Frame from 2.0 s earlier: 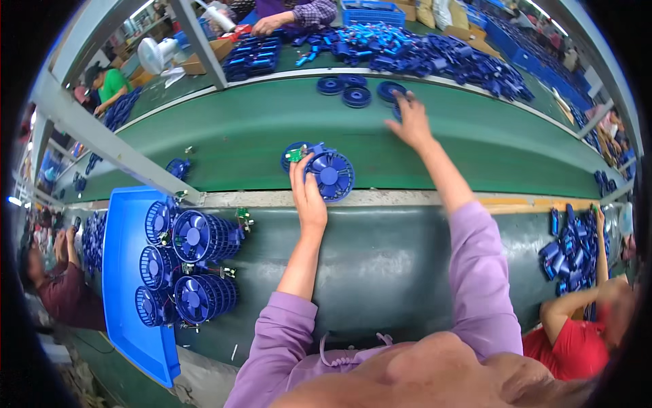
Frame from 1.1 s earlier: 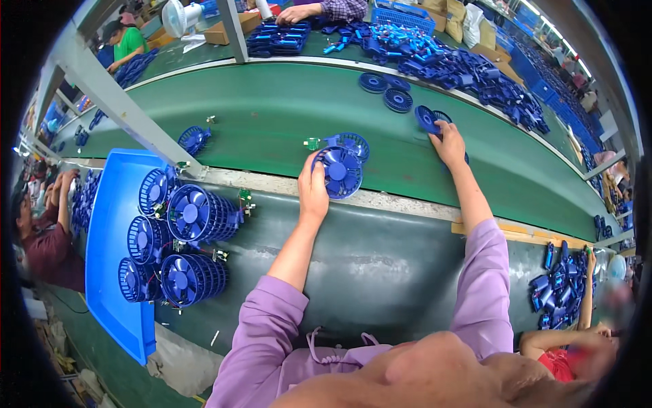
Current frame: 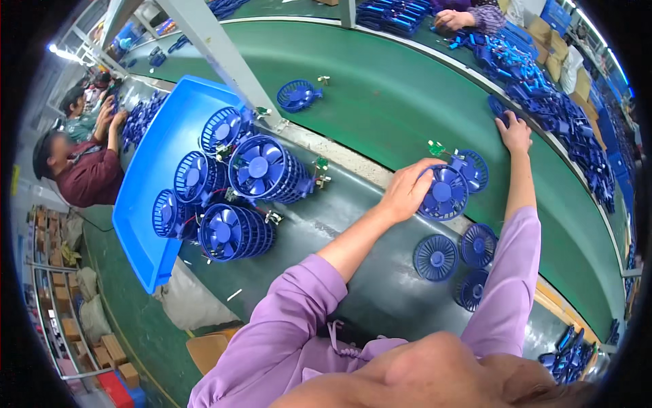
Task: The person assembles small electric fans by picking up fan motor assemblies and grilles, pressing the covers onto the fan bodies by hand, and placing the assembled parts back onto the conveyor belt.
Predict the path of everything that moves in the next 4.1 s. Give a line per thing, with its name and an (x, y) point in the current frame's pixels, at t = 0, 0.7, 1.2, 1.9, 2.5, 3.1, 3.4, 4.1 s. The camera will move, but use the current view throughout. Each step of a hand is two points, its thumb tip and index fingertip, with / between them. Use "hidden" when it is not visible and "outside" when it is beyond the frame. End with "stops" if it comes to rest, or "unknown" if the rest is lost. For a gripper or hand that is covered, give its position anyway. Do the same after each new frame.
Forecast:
blue fan body with circuit board: (441, 192) (487, 248) (438, 273) (393, 347) (418, 358) (456, 336) (537, 251) (586, 302)
blue fan body with circuit board: (470, 170) (470, 170) (470, 170) (470, 170) (470, 170) (470, 170) (402, 184) (363, 177)
round blue fan grille: (499, 108) (506, 243) (473, 290) (442, 378) (423, 352) (461, 341) (538, 253) (586, 302)
round blue fan grille: (520, 178) (517, 240) (487, 260) (483, 280) (483, 280) (483, 280) (483, 280) (474, 261)
left hand: (429, 173)/(437, 164) (444, 175)/(449, 170) (400, 178)/(401, 171) (370, 209)/(386, 202) (391, 205)/(417, 206) (436, 249)/(440, 214) (404, 186)/(429, 174) (354, 165)/(353, 147)
right hand: (491, 122)/(501, 111) (472, 232)/(482, 219) (444, 255)/(453, 244) (437, 269)/(446, 242) (386, 281)/(426, 228) (444, 238)/(437, 208) (522, 225)/(547, 222) (460, 251)/(467, 233)

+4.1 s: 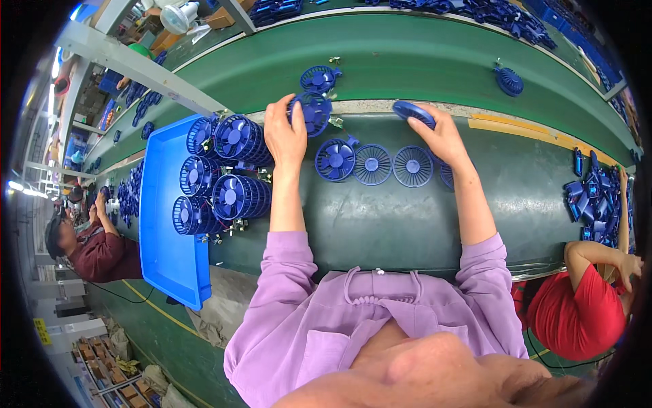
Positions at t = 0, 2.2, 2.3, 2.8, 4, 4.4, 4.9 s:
blue fan body with circuit board: (310, 114) (521, 104) stops
blue fan body with circuit board: (319, 80) (377, 80) (372, 79) (366, 119) (389, 113) (402, 118) (463, 68)
round blue fan grille: (413, 166) (415, 170) (417, 154) (387, 112) (399, 113) (410, 120) (463, 68)
round blue fan grille: (414, 113) (515, 110) (515, 110) (515, 110) (515, 110) (515, 110) hidden
left hand: (295, 106)/(289, 96) (364, 73)/(358, 69) (353, 77)/(347, 69) (358, 114)/(357, 101) (343, 110)/(355, 102) (355, 116)/(348, 101) (345, 130)/(337, 110)
right hand: (410, 122)/(409, 109) (410, 195)/(400, 156) (413, 173)/(404, 140) (397, 109)/(398, 80) (364, 131)/(365, 98) (367, 112)/(359, 102) (465, 89)/(470, 87)

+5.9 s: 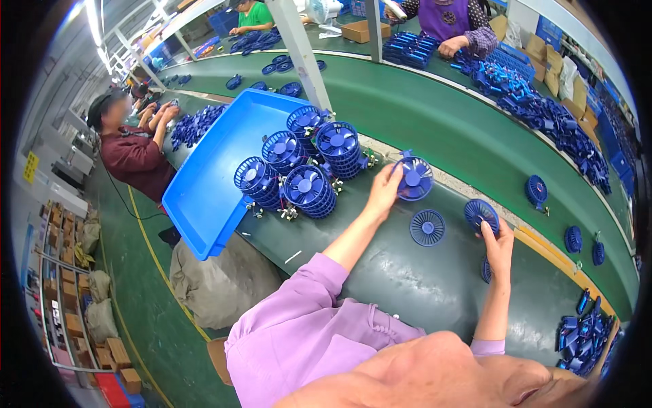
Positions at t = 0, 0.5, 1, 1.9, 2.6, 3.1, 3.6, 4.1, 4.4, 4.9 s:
blue fan body with circuit board: (413, 178) (439, 196) (440, 198) (575, 230) stops
round blue fan grille: (488, 269) (488, 269) (488, 269) (488, 269) (459, 230) (437, 216) (436, 212) (437, 212) (438, 209) (445, 210)
round blue fan grille: (481, 216) (445, 197) (445, 198) (575, 230) stops
left hand: (397, 168)/(402, 164) (433, 175)/(452, 177) (432, 181)/(442, 180) (432, 191)/(435, 182) (427, 243)/(435, 204) (408, 212)/(413, 197) (411, 215)/(417, 200) (413, 218)/(418, 203) (416, 223)/(419, 205) (419, 228)/(421, 210)
right hand: (477, 225)/(477, 219) (457, 198)/(462, 175) (435, 213)/(452, 181) (496, 227)/(514, 205) (446, 240)/(462, 208) (426, 232)/(435, 197) (427, 227)/(437, 195) (426, 227)/(438, 194) (426, 224)/(440, 192) (428, 223)/(444, 192)

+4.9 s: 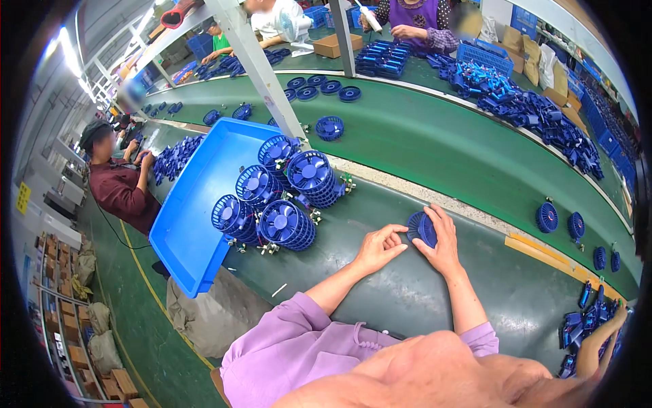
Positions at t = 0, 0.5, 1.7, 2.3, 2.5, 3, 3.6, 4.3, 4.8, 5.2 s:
blue fan body with circuit board: (329, 128) (329, 128) (400, 154) (437, 214) (437, 222) (444, 214) (542, 212) stops
blue fan body with circuit board: hidden hidden (291, 142) (291, 142) (291, 142) (291, 142) (291, 142) (357, 148) (473, 207) (479, 223)
round blue fan grille: (417, 226) (417, 226) (417, 226) (417, 226) (417, 226) (417, 226) (417, 226) (455, 224) (503, 220) (471, 221)
round blue fan grille: (428, 230) (453, 221) (456, 221) (458, 215) (445, 219) (450, 212) (542, 212) stops
left hand: (403, 248)/(404, 229) (398, 193)/(399, 183) (389, 140)/(384, 142) (423, 182)/(442, 188) (435, 192)/(447, 196) (441, 205)/(443, 198) (392, 135)/(393, 123) (355, 131)/(352, 130) (432, 174)/(434, 175) (425, 187)/(441, 190)
right hand: (413, 243)/(426, 209) (447, 220)/(451, 200) (453, 218)/(459, 204) (446, 227)/(465, 192) (436, 229)/(451, 198) (449, 227)/(457, 197) (450, 211)/(460, 186) (421, 228)/(423, 210) (466, 201)/(472, 188) (438, 215)/(448, 192)

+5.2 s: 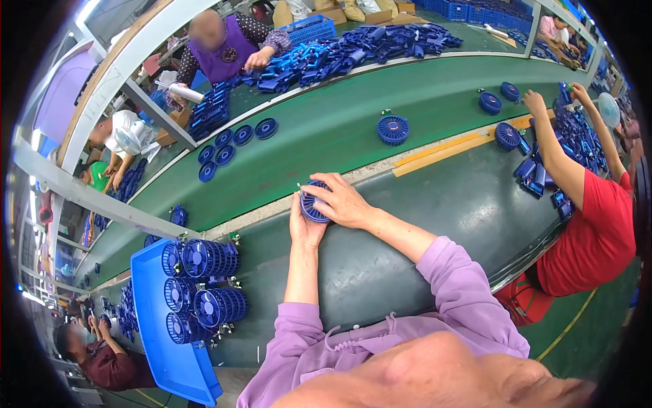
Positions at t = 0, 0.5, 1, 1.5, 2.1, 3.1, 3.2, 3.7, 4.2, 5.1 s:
blue fan body with circuit board: (314, 202) (289, 215) (324, 171) (356, 134) stops
round blue fan grille: (318, 201) (304, 209) (330, 168) (356, 134) stops
stack of round blue fan grilles: (266, 129) (266, 129) (266, 129) (266, 129) (305, 110) (282, 110) (279, 103) (267, 110) (252, 120) (289, 111)
left hand: (292, 194)/(308, 183) (307, 205)/(297, 195) (324, 204)/(309, 190) (322, 204)/(316, 198) (332, 206)/(324, 199) (326, 216)/(320, 206) stops
right hand: (317, 206)/(307, 184) (315, 202)/(303, 189) (340, 165)/(340, 147) (336, 142)/(331, 121) (308, 121)/(311, 102) (281, 117)/(288, 103) (277, 109)/(285, 97) (269, 119)/(273, 103) (257, 131)/(256, 111) (303, 123)/(300, 96)

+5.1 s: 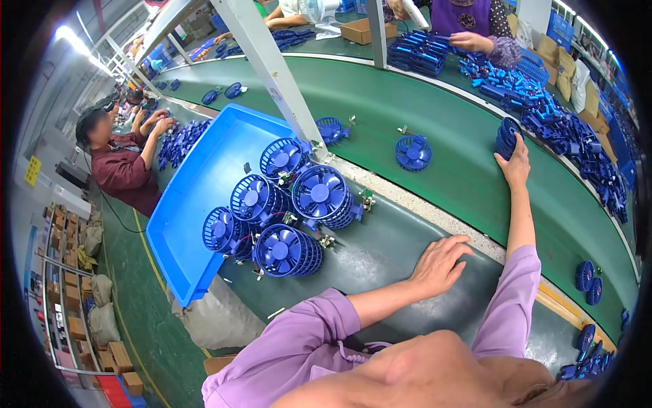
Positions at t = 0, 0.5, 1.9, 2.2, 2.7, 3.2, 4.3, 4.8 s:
blue fan body with circuit board: (413, 153) (413, 153) (433, 224) (444, 246) (447, 273) (449, 267) (540, 286) (540, 286)
blue fan body with circuit board: (329, 131) (329, 131) (329, 131) (329, 131) (329, 131) (329, 131) (421, 176) (436, 225)
stack of round blue fan grilles: (507, 140) (498, 224) (423, 320) stops
round blue fan grille: hidden hidden (415, 329) (470, 275) (460, 263) (460, 258) (540, 286) (540, 286)
left hand: (460, 264)/(466, 253) (453, 234)/(452, 214) (420, 186)/(440, 187) (436, 196)/(458, 196) (456, 218)/(476, 234) (458, 244)/(457, 226) (413, 158)/(409, 145) (416, 188)/(425, 188)
right hand: (497, 154)/(516, 132) (486, 248)/(508, 211) (415, 344)/(415, 327) (484, 282)/(488, 269) (468, 261)/(478, 231) (457, 293)/(475, 230) (400, 336)/(402, 302) (408, 314)/(412, 306)

